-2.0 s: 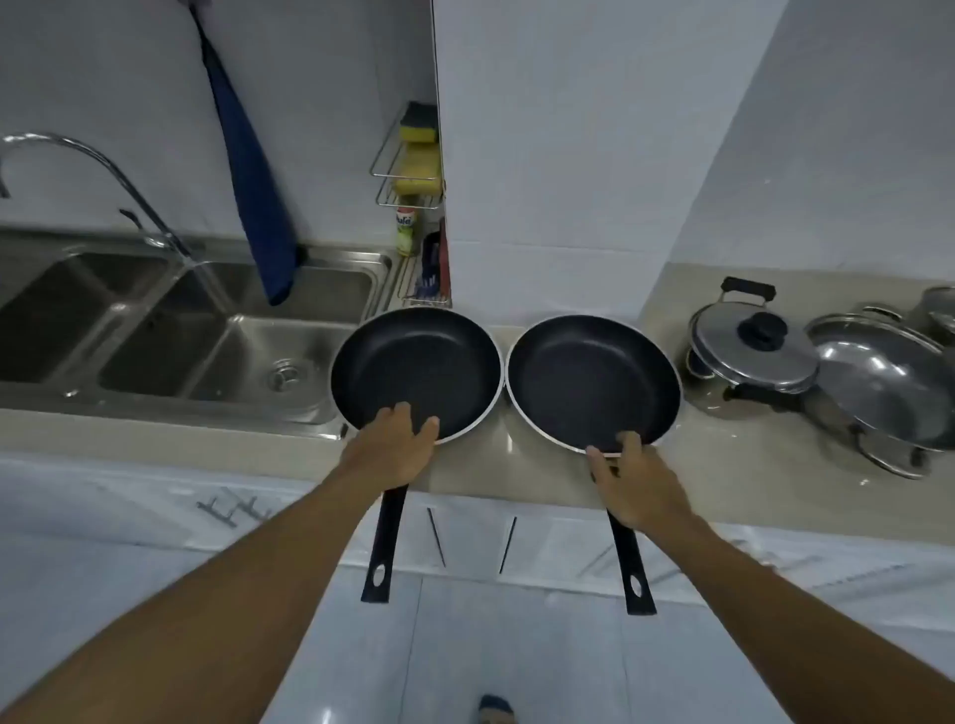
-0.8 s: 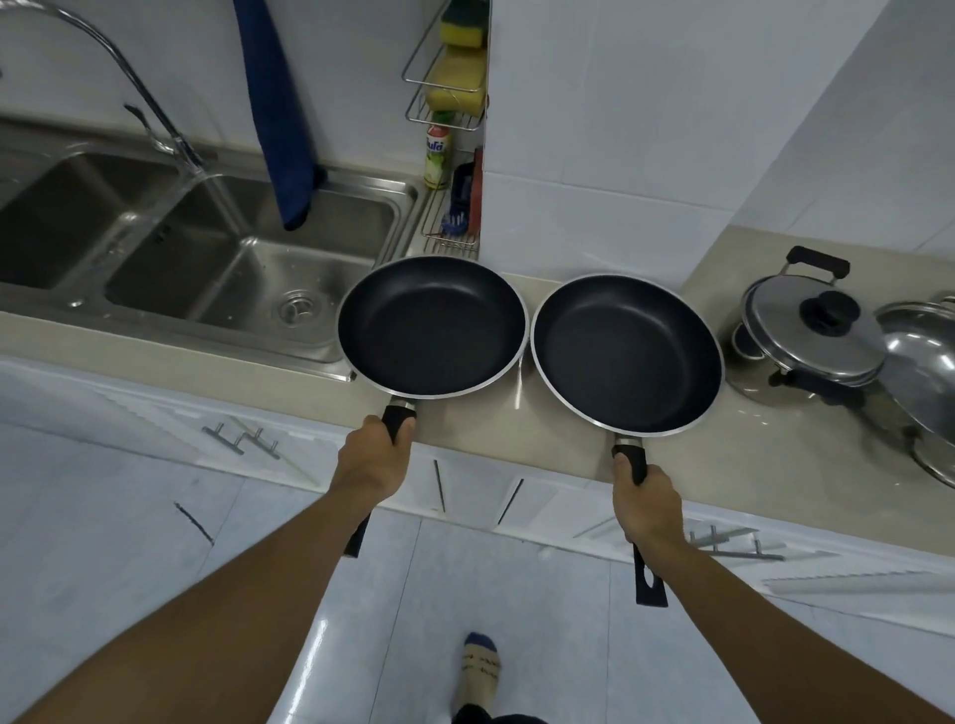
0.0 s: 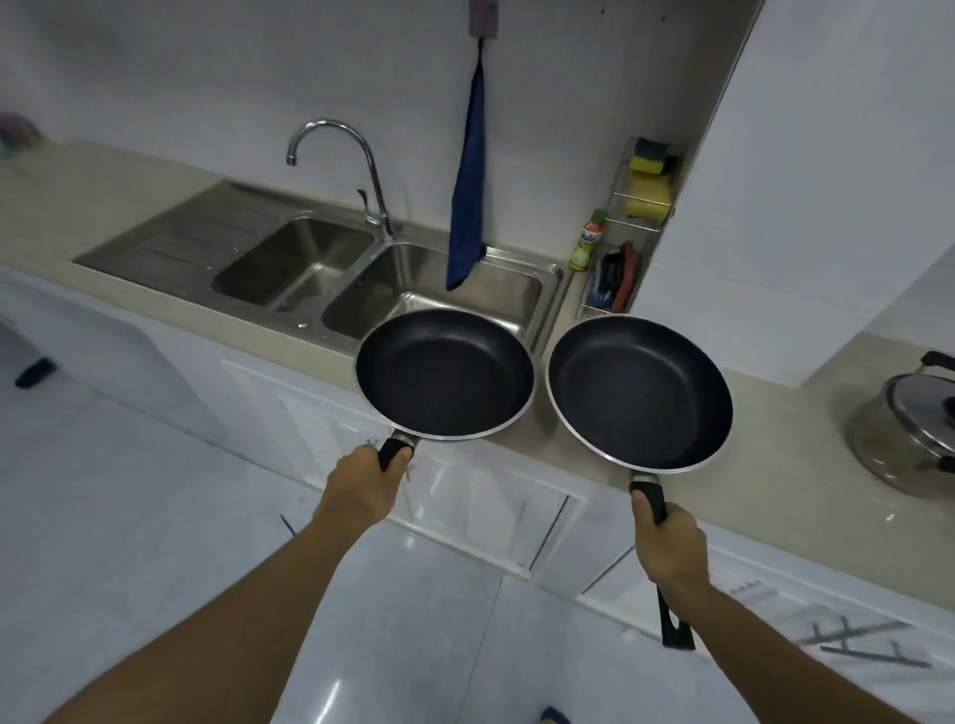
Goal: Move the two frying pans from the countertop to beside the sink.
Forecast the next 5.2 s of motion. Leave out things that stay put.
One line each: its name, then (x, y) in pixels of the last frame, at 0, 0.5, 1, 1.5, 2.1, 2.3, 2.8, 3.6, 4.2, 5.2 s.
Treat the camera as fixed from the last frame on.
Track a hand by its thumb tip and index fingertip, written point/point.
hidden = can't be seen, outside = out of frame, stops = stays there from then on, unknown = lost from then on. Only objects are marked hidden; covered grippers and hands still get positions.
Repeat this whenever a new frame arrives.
black frying pan: (445, 375) (231, 340) (111, 277) (20, 235) outside outside outside (17, 195) (54, 192) (107, 186)
black frying pan: (639, 394) (440, 320) (297, 241) (213, 205) (132, 176) (126, 170) (116, 166) (84, 167) (94, 160) (88, 154)
left hand: (402, 448)/(381, 477) (197, 423)/(178, 463) (92, 332)/(82, 370) (3, 272)/outside outside outside outside outside outside outside
right hand: (637, 493)/(639, 530) (451, 413)/(456, 444) (318, 308)/(330, 335) (232, 259)/(242, 279) (138, 220)/(148, 239) (130, 210)/(138, 229) (115, 197)/(121, 216) (60, 196)/(65, 213) (63, 189)/(69, 205) (40, 180)/(47, 196)

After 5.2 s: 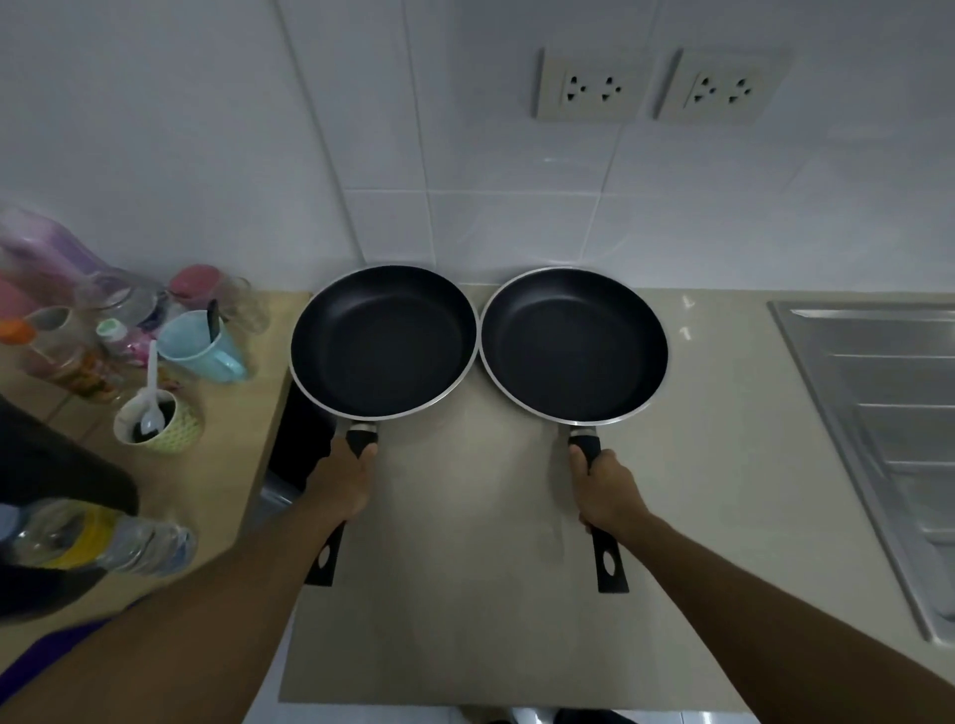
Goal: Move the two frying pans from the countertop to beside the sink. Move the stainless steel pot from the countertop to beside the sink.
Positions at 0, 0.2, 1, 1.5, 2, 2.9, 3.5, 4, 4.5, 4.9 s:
left hand: (371, 444)/(337, 438) (369, 441)/(335, 439) (360, 446)/(333, 429) (596, 371)/(563, 344) outside outside outside outside outside outside
right hand: (572, 448)/(586, 473) (569, 446)/(583, 471) (565, 443)/(588, 466) (706, 397)/(718, 384) outside outside outside outside outside outside

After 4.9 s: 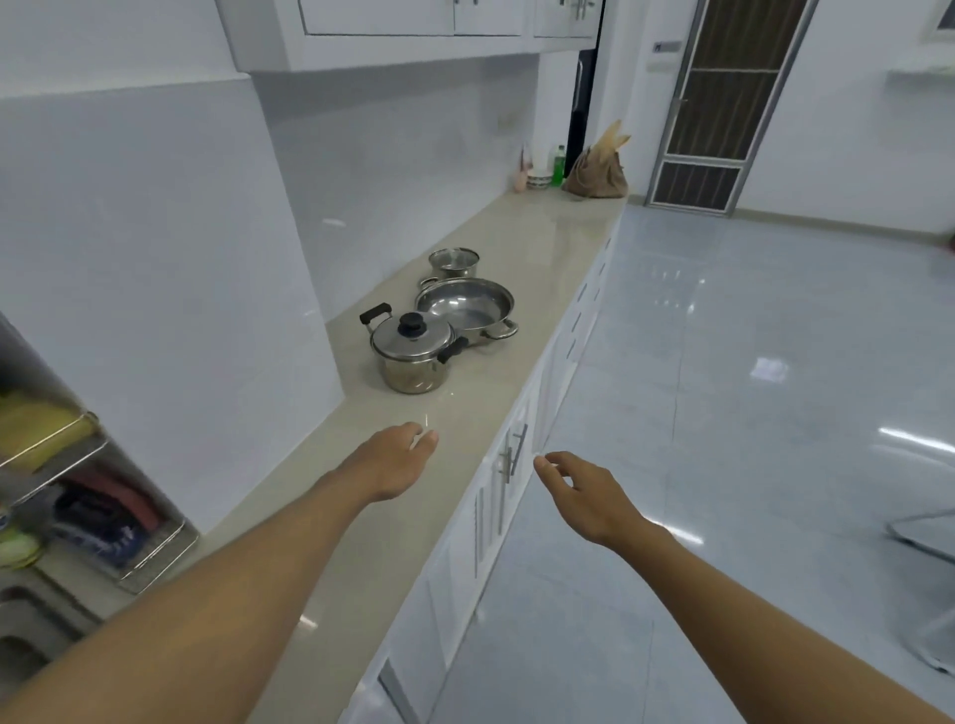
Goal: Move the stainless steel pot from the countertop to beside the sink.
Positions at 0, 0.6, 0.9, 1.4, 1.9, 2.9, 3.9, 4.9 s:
wide stainless steel pot: (466, 307) (466, 307) (466, 307) (466, 307) (470, 300) (496, 314) (507, 286) (426, 475)
left hand: (433, 430)/(424, 434) (468, 339)/(458, 361) (463, 291)/(458, 311) (461, 273)/(453, 286) (448, 293)/(436, 296) (454, 297)/(446, 294) (458, 264)/(452, 276) (354, 520)/(345, 559)
right hand: (539, 458)/(544, 458) (535, 349)/(536, 358) (528, 311)/(531, 322) (512, 290)/(515, 300) (499, 301)/(503, 299) (523, 280)/(526, 291) (530, 255)/(525, 261) (412, 379)/(414, 392)

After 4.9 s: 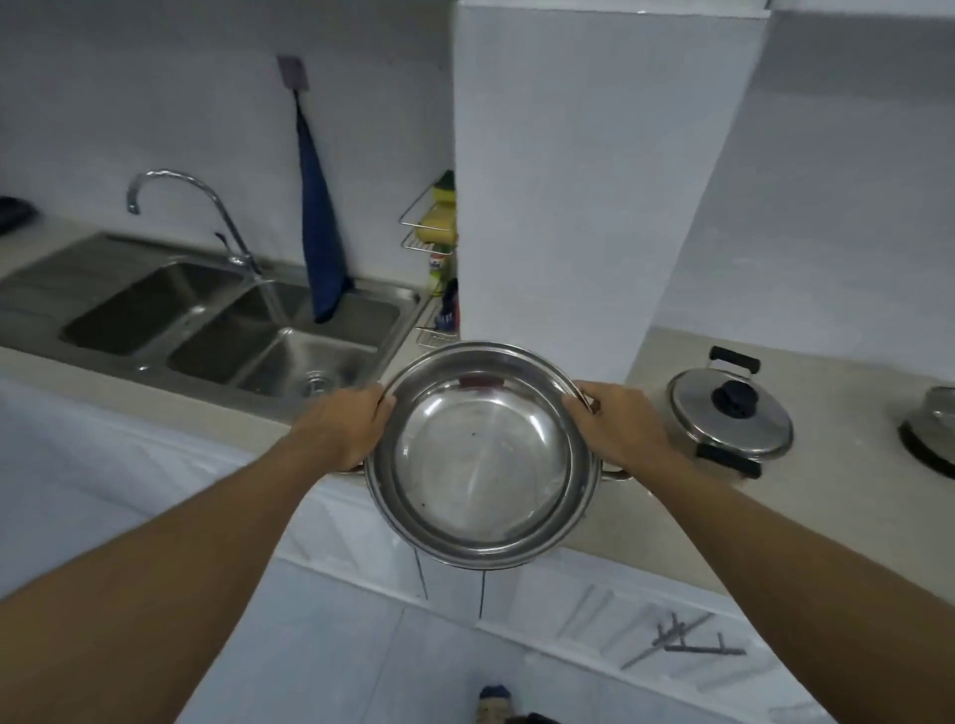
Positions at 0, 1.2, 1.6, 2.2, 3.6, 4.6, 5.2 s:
wide stainless steel pot: (482, 455) (48, 448) outside outside outside outside outside
left hand: (393, 393)/(381, 408) outside outside outside outside outside outside
right hand: (569, 394)/(567, 408) (104, 361)/(132, 379) (23, 335)/(46, 351) outside outside (6, 236)/(19, 253) (5, 232)/(37, 225)

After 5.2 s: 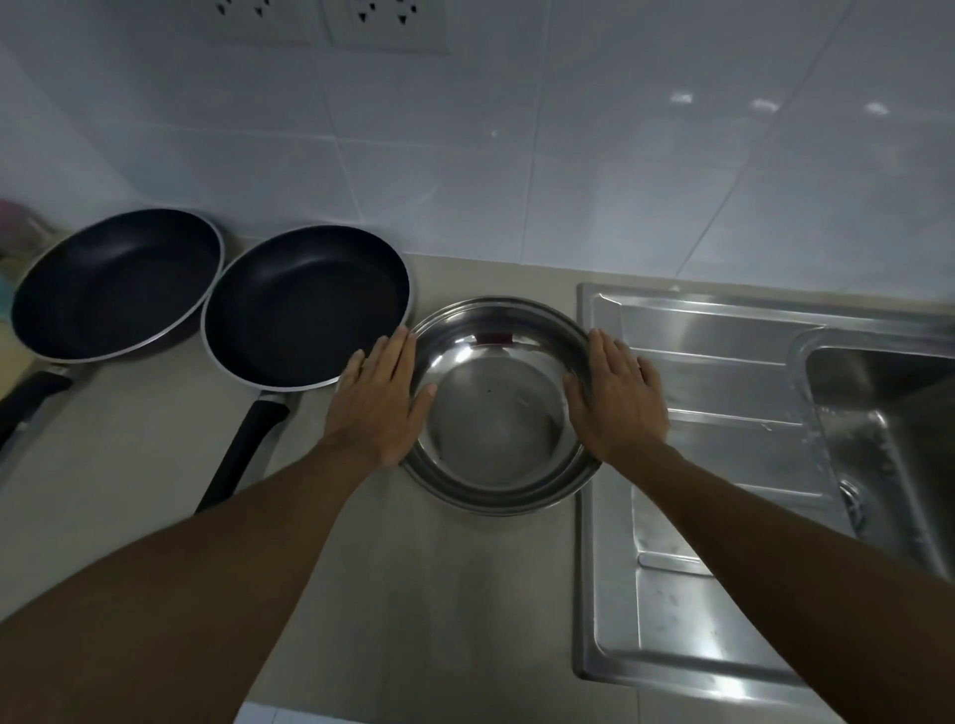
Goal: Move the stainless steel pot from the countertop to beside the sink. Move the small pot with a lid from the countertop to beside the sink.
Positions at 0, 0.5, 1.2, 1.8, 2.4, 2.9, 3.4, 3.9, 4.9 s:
wide stainless steel pot: (498, 405) (501, 339) (502, 317) (511, 314) (496, 315) (496, 315) hidden hidden hidden
left hand: (429, 382)/(405, 331) (434, 315)/(414, 272) (436, 297)/(419, 252) (464, 295)/(455, 275) (590, 335)/(581, 310) (932, 605)/(887, 533) outside unknown
right hand: (570, 371)/(597, 332) (575, 306)/(590, 274) (578, 289)/(589, 255) (585, 290)/(589, 281) (727, 377)/(753, 346) outside outside unknown

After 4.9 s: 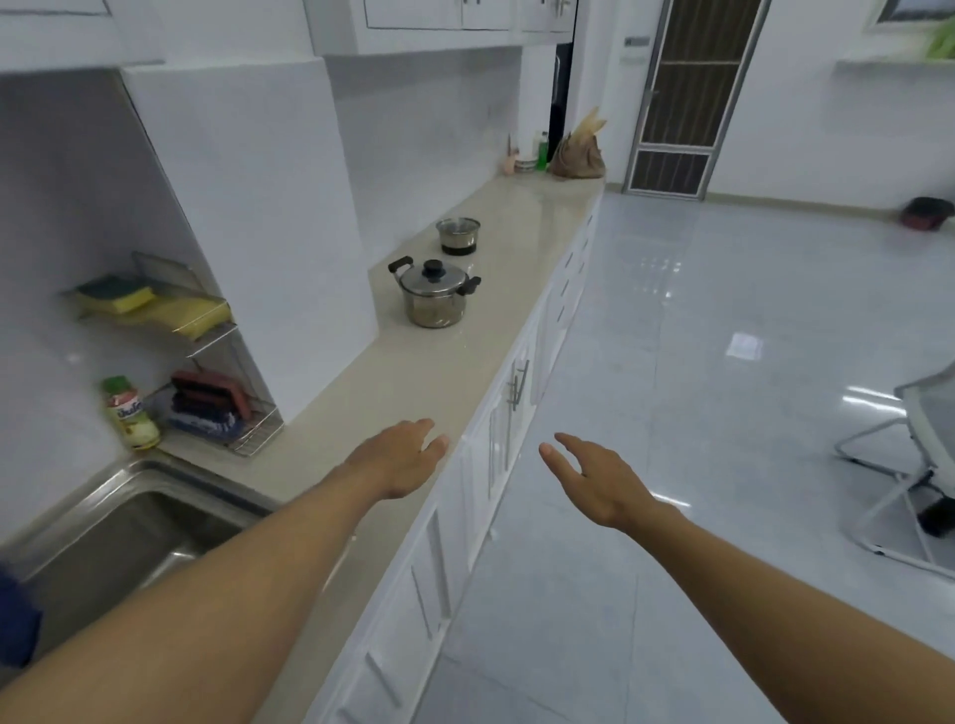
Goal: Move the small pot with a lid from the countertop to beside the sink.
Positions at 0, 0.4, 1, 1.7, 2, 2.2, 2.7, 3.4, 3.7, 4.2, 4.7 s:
small lidded pot with black handles: (434, 293) (434, 293) (434, 293) (434, 293) (434, 293) (434, 292) (446, 298) (451, 303) (451, 304) (456, 308) (463, 329)
left hand: (446, 435)/(431, 417) (464, 351)/(444, 344) (448, 271)/(435, 273) (411, 270)/(397, 282) (420, 283)/(412, 297) (428, 280)/(419, 293) (429, 283)/(419, 301) (434, 297)/(422, 311) (437, 286)/(422, 302) (448, 295)/(434, 310) (463, 312)/(444, 332)
right hand: (548, 447)/(559, 434) (553, 353)/(554, 356) (510, 270)/(517, 276) (451, 247)/(452, 257) (422, 257)/(412, 254) (412, 265)/(397, 260) (434, 263)/(429, 254) (444, 267)/(430, 264) (442, 268)/(437, 275) (445, 271)/(436, 276) (449, 288)/(442, 299)

